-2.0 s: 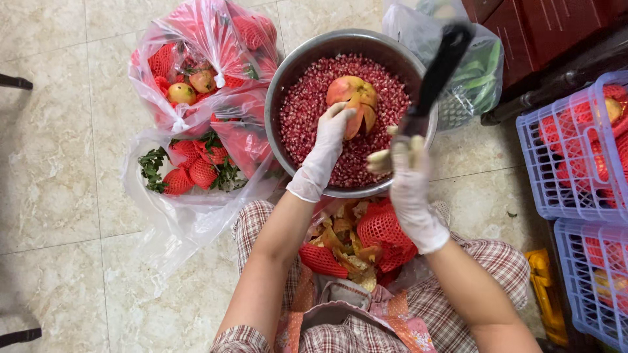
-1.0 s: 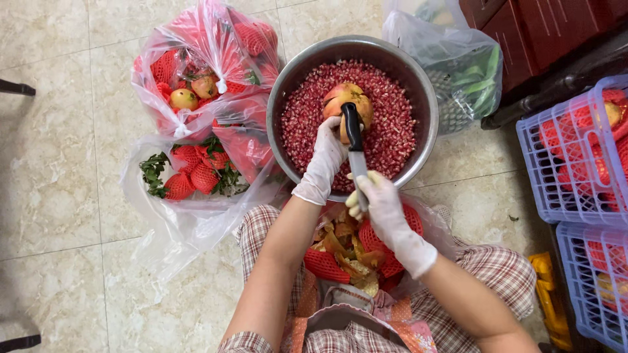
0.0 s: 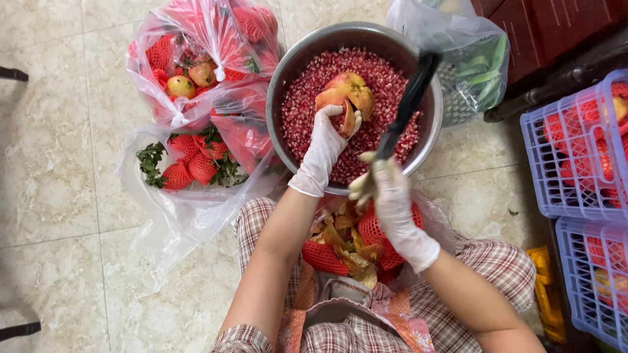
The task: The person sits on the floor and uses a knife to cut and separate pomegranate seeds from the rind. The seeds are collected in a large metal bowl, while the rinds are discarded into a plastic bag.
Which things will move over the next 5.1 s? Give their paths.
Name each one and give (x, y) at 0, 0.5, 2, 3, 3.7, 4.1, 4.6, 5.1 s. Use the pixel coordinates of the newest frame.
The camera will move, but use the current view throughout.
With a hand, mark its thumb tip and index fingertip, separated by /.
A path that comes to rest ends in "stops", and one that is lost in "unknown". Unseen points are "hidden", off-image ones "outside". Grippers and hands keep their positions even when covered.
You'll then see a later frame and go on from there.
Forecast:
black-handled knife: (397, 126) (391, 125) (369, 153) (389, 130) (380, 125) (368, 134) (385, 124) (359, 141)
left hand: (336, 111)/(344, 107) (337, 117)/(344, 113) (340, 106)/(342, 114) (353, 113)/(344, 87) (335, 109)/(347, 97) stops
right hand: (374, 164)/(358, 166) (384, 164)/(370, 164) (379, 169)/(369, 168) (393, 152)/(386, 157) (385, 153)/(376, 149) (371, 164)/(358, 163) (381, 170)/(371, 166) (367, 172)/(360, 172)

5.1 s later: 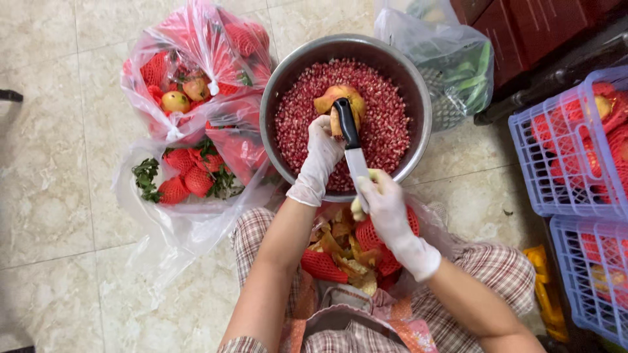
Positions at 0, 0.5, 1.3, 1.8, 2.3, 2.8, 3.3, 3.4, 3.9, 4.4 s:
black-handled knife: (353, 149) (355, 150) (366, 138) (390, 133) (361, 142) (399, 123) (374, 129) (383, 129) (393, 115) (379, 126)
split pomegranate: (341, 107) (342, 106) (343, 109) (349, 118) (341, 111) stops
left hand: (331, 114)/(340, 109) (332, 114)/(342, 108) (346, 112)/(352, 108) (336, 114)/(347, 109) (334, 114)/(341, 110) (331, 117)/(340, 113) (335, 117)/(341, 112) (338, 120)/(344, 114) (340, 126)/(348, 114) (341, 112)/(346, 106)
right hand: (362, 179)/(356, 180) (365, 175)/(357, 178) (379, 159)/(369, 160) (385, 160)/(379, 162) (371, 167)/(363, 171) (370, 175)/(361, 170) (379, 171)/(370, 170) (368, 169)/(361, 174) (380, 163)/(372, 158) (391, 156)/(383, 157)

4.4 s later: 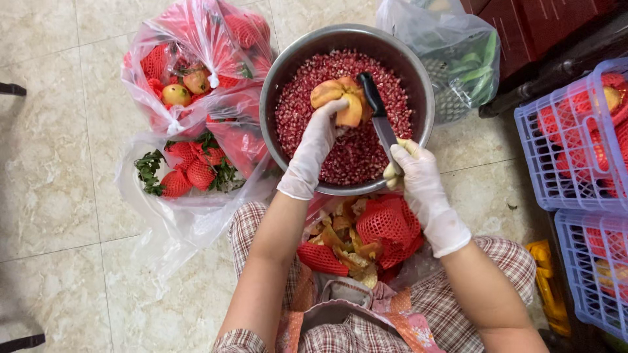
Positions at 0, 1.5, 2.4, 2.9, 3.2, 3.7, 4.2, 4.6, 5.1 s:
black-handled knife: (380, 118) (395, 118) (354, 141) (368, 123) (356, 138) (383, 120) (424, 100) (439, 102) (466, 122)
split pomegranate: (342, 99) (342, 98) (344, 96) (342, 91) (345, 97) (345, 102) (357, 102) (358, 102) (329, 113)
left hand: (342, 104)/(347, 98) (323, 107)/(336, 102) (332, 111)/(341, 100) (332, 109)/(339, 102) (331, 105)/(341, 103) (339, 132)/(337, 114) (339, 99)/(343, 78) (346, 105)/(342, 62) (313, 108)/(321, 116)
right hand: (393, 148)/(385, 150) (357, 174)/(349, 176) (369, 165)/(360, 169) (367, 166)/(356, 169) (370, 160)/(362, 160) (390, 155)/(384, 150) (413, 146)/(409, 142) (398, 151)/(386, 149) (404, 150)/(408, 141)

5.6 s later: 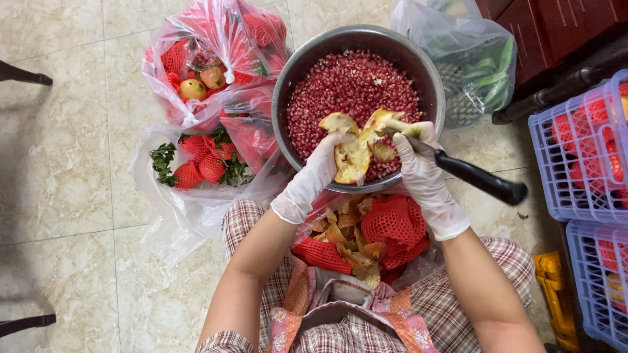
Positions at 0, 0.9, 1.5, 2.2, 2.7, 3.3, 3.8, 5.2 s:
black-handled knife: (446, 162) (457, 155) (441, 158) (430, 164) (448, 158) (427, 165) (435, 158) (415, 169)
split pomegranate: (357, 143) (357, 152) (359, 155) (357, 163) (357, 151) (361, 139) (359, 140) (338, 116)
left hand: (351, 137)/(361, 136) (358, 146)/(361, 132) (352, 131)/(365, 129) (351, 132)/(362, 137) (338, 125)/(357, 127) (355, 143)/(358, 124) (356, 138)/(356, 125) (331, 116)/(328, 107)
right hand: (396, 138)/(403, 135) (405, 131)/(406, 130) (385, 143)/(387, 140) (388, 139)/(392, 139) (402, 131)/(405, 131) (380, 144)/(386, 144) (383, 144)/(386, 144) (372, 145)/(375, 146)

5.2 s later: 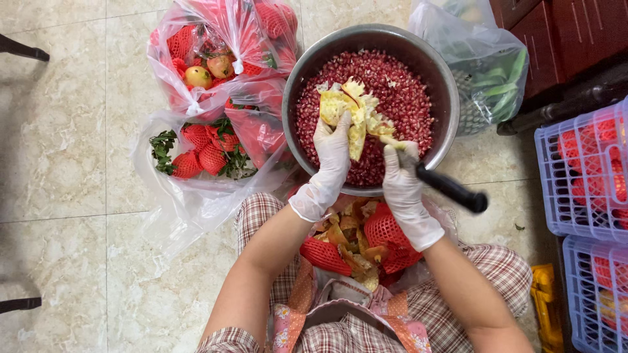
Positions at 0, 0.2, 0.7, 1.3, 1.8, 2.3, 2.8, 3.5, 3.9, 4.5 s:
black-handled knife: (428, 175) (469, 163) (464, 165) (448, 166) (473, 154) (481, 163) (462, 165) (537, 202) (477, 192) (416, 198)
split pomegranate: (353, 115) (358, 115) (362, 119) (365, 118) (363, 119) (339, 119) (355, 163) (406, 232) (410, 237) (410, 237)
left hand: (346, 113)/(343, 104) (342, 110)/(347, 105) (370, 130)/(367, 116) (368, 132)/(363, 122) (366, 140)/(359, 123) (338, 124)/(326, 105) (345, 151)/(341, 138) (386, 232)/(392, 217) (401, 214)/(400, 203) (397, 191)/(397, 182)
right hand: (387, 146)/(389, 147) (423, 136)/(420, 134) (412, 139)/(412, 137) (400, 140)/(402, 139) (430, 133)/(430, 134) (431, 144)/(432, 144) (423, 150)/(420, 147) (484, 169)/(476, 160) (458, 169)/(464, 154) (428, 181)/(417, 183)

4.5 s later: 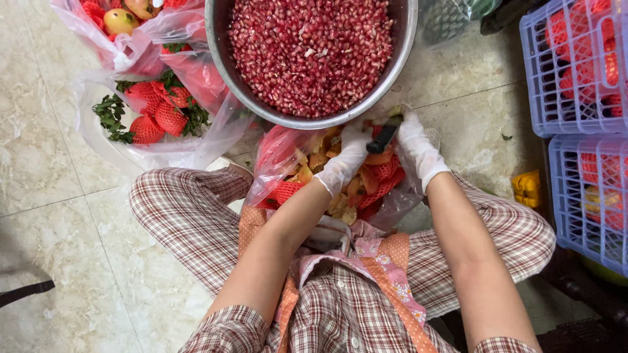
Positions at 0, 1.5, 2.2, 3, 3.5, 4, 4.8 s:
black-handled knife: (389, 130) (387, 86) (394, 122) (426, 117) (438, 112) (448, 112) (439, 111)
left hand: (371, 127)/(370, 117) (310, 66)/(318, 55) (302, 63)/(304, 59) (342, 3)/outside (319, 18)/(333, 11) (316, 46)/(318, 40) (318, 44)/(316, 45)
right hand: (399, 109)/(387, 113) (440, 79)/(438, 42) (373, 82)/(371, 53) (417, 65)/(413, 39) (433, 57)/(426, 33) (444, 59)/(435, 35) (431, 62)/(421, 39)

